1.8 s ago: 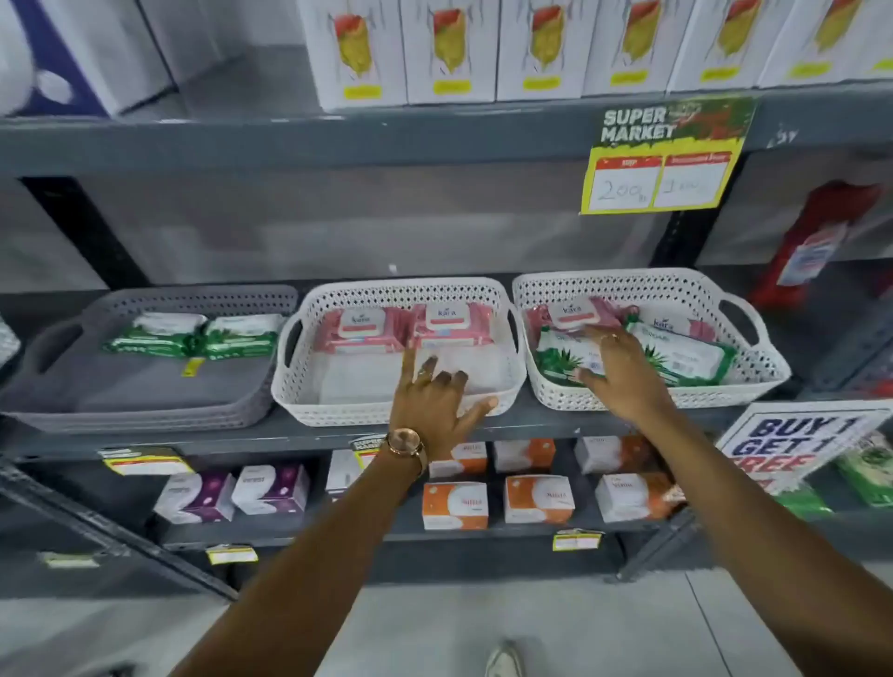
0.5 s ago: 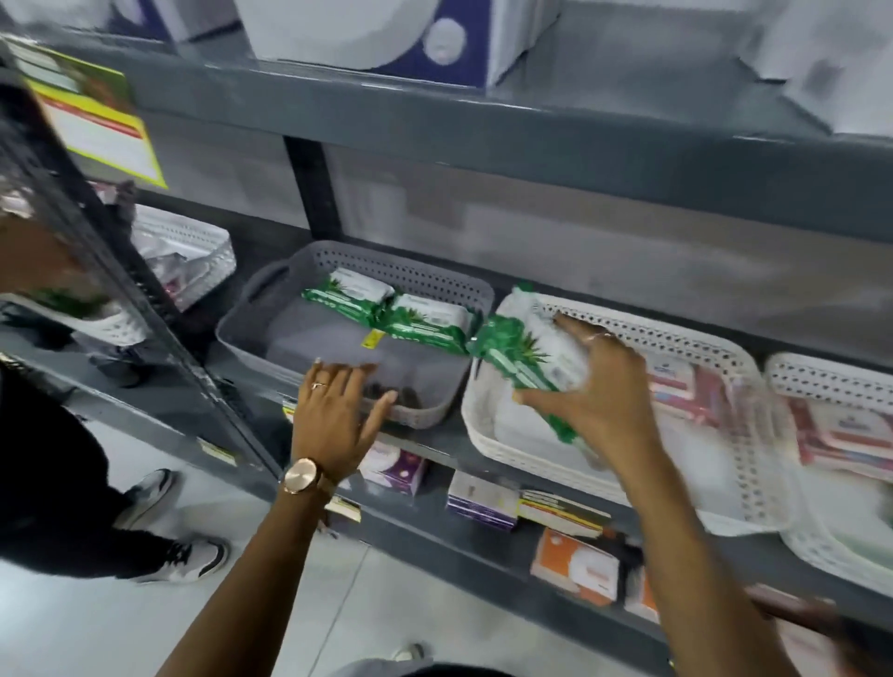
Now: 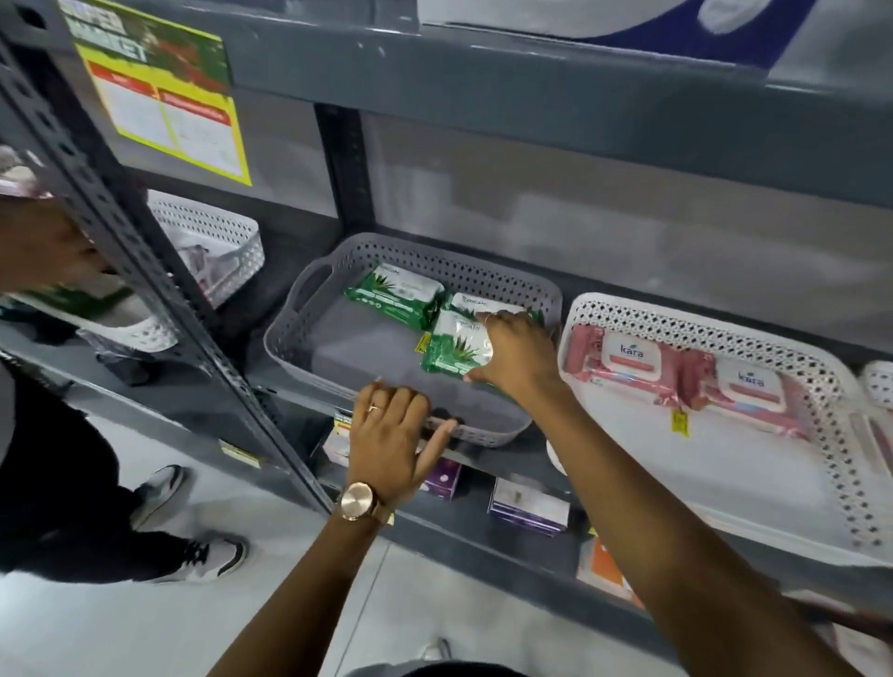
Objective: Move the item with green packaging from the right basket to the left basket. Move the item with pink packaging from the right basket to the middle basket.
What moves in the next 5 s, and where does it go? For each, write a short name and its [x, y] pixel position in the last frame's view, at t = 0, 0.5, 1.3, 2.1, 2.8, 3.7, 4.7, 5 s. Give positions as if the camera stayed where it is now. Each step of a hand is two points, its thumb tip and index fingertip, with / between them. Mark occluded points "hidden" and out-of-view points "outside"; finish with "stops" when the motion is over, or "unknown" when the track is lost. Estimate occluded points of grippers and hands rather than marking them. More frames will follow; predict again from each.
green and white wipes pack: hidden hidden outside outside [428, 305] [357, 334] stops
left hand: [443, 412]/[420, 416] [538, 418]/[514, 396] outside/[849, 562] [807, 548]/[772, 533] [395, 383]/[385, 398] [543, 411]/[521, 410] outside/[804, 548] [795, 518]/[703, 505]
right hand: [463, 379]/[482, 324] [536, 337]/[558, 301] outside outside [416, 347]/[444, 277] [510, 311]/[522, 289] outside outside

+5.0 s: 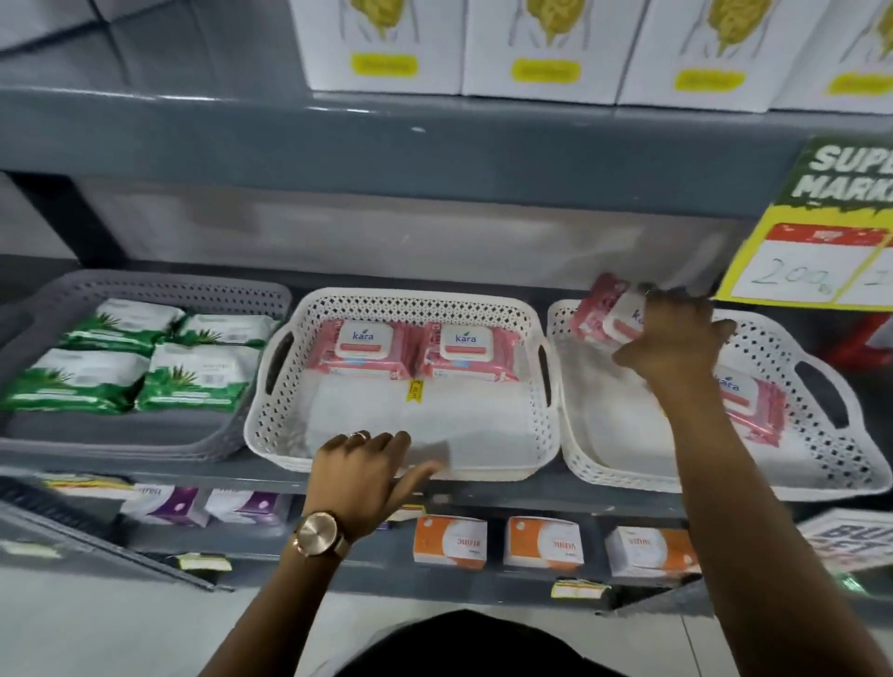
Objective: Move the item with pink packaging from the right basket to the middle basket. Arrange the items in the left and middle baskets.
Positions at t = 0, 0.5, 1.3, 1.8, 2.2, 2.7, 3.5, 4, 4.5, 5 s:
pink Kara wipes pack: [624, 318] [364, 376] [356, 396] [356, 396] [356, 396] [356, 396] [346, 413] [356, 408] [361, 409] [354, 414]
pink Kara wipes pack: [742, 401] [742, 401] [742, 401] [718, 387] [664, 357] [456, 395] [459, 421] [462, 415] [463, 419] [493, 421]
left hand: [434, 450]/[394, 460] [367, 462]/[351, 460] [512, 469]/[477, 468] [507, 471]/[482, 468] [489, 473]/[464, 470] [376, 447]/[377, 445] [360, 429]/[386, 392] [395, 363]/[384, 319] [390, 360]/[382, 317] [330, 349]/[327, 296]
right hand: [624, 362]/[650, 302] [358, 422]/[355, 337] [605, 352]/[630, 305] [704, 416]/[722, 374] [642, 402]/[675, 331] [439, 434]/[454, 344] [446, 439]/[445, 397] [416, 362]/[441, 322] [430, 363]/[442, 324] [357, 324]/[391, 294]

